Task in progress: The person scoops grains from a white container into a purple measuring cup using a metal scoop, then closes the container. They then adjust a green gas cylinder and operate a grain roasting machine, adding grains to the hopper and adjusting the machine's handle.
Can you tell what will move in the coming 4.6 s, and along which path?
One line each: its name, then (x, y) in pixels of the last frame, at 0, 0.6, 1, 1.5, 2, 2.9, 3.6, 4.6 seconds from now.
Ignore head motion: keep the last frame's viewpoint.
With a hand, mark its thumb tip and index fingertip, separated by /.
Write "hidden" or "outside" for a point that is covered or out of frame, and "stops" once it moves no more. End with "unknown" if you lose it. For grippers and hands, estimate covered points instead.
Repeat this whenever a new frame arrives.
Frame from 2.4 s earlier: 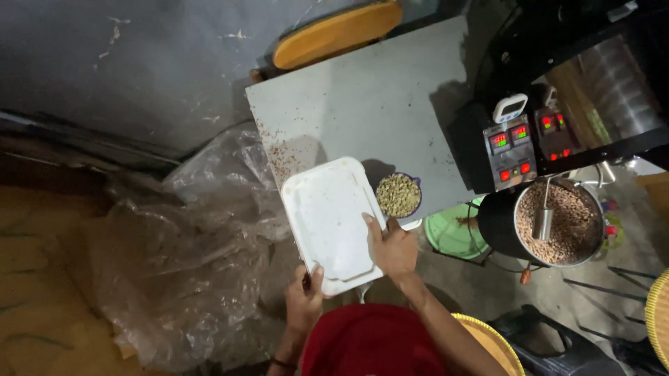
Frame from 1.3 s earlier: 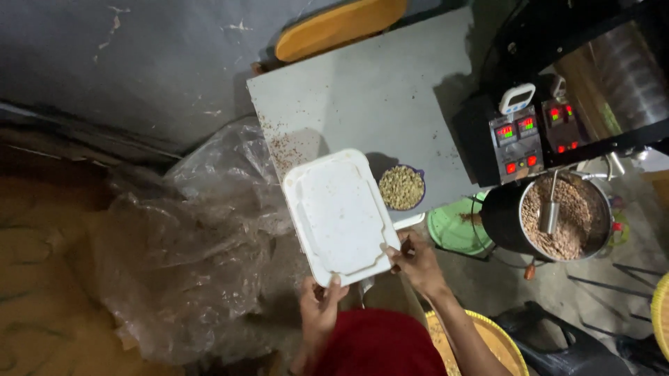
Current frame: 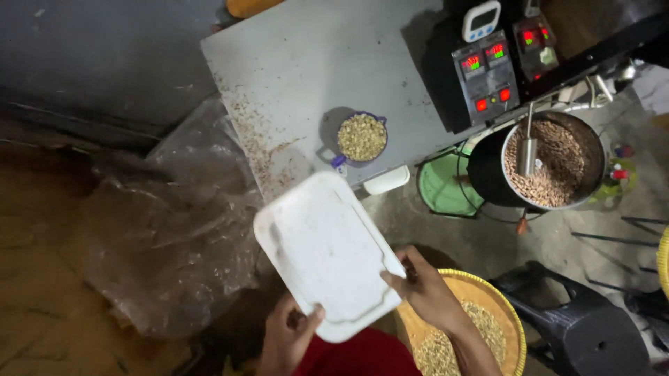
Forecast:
white lidded plastic container: (328, 256) (369, 256) (350, 217) (348, 196) (347, 189) (354, 187) stops
left hand: (320, 306)/(314, 302) (357, 285)/(347, 287) (342, 237)/(333, 240) (328, 201)/(325, 201) (335, 198)/(324, 197) (577, 226)/(567, 227) outside (635, 167)/(633, 161)
right hand: (385, 268)/(391, 269) (405, 275)/(408, 273) (376, 225)/(380, 224) (365, 194)/(372, 190) (370, 201)/(371, 204) (579, 247)/(569, 243) outside (625, 165)/(635, 165)

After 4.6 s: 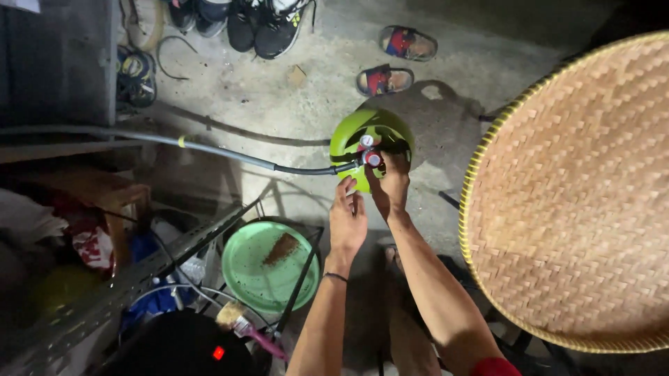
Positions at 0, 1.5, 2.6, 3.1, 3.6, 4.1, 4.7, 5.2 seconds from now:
left hand: (356, 196)/(350, 178) (361, 217)/(349, 198) unknown
right hand: (366, 165)/(378, 152) (362, 183)/(384, 162) unknown

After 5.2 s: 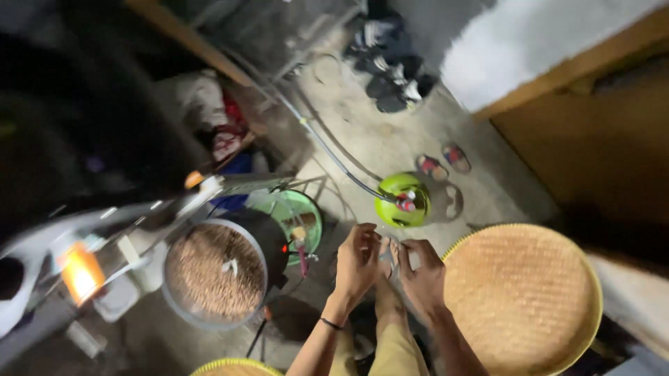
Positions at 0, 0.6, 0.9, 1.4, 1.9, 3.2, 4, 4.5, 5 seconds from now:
left hand: (375, 239)/(374, 229) (394, 209)/(397, 205) (404, 202)/(407, 200) (408, 199)/(412, 199) (411, 197)/(416, 198) (290, 214)/(296, 216) (181, 202)/(179, 194) (221, 157)/(220, 152) (237, 182)/(243, 180)
right hand: (402, 247)/(401, 246) (412, 217)/(420, 212) (405, 210)/(417, 210) (403, 207)/(415, 210) (407, 207)/(414, 211) (324, 213)/(324, 216) (202, 185)/(198, 180) (262, 136)/(261, 132) (280, 169)/(278, 168)

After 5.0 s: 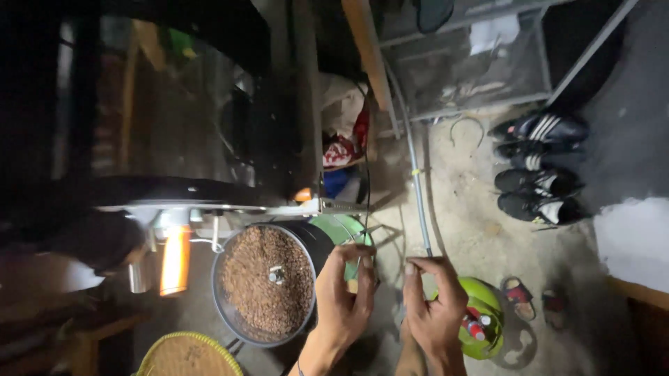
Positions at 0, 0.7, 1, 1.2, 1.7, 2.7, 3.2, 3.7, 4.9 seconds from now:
left hand: (362, 261)/(368, 259) outside outside outside outside unknown
right hand: (412, 266)/(410, 262) outside outside outside outside unknown

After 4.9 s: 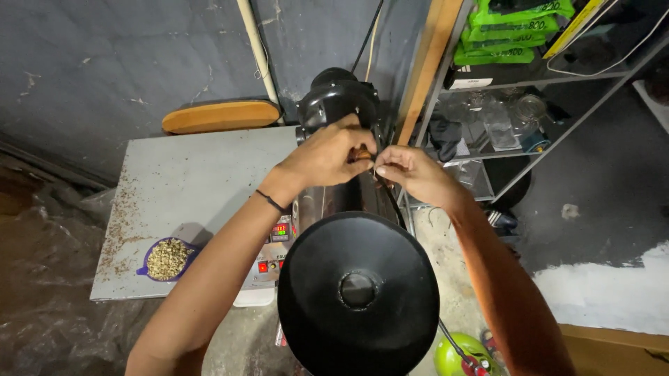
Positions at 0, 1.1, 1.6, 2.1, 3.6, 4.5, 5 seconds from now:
roaster lever with wooden handle: (362, 156) (371, 157) (364, 155) (366, 118) (362, 116) (362, 116) hidden
left hand: (369, 168)/(369, 155) (372, 168)/(365, 168) (359, 163)/(354, 162) (341, 129)/(351, 124) (217, 329)/(238, 303) outside (128, 305)/(138, 300)
right hand: (377, 172)/(375, 170) (382, 170)/(378, 168) (385, 154)/(380, 161) (397, 104)/(395, 100) (461, 259)/(465, 257) outside (170, 305)/(177, 300)

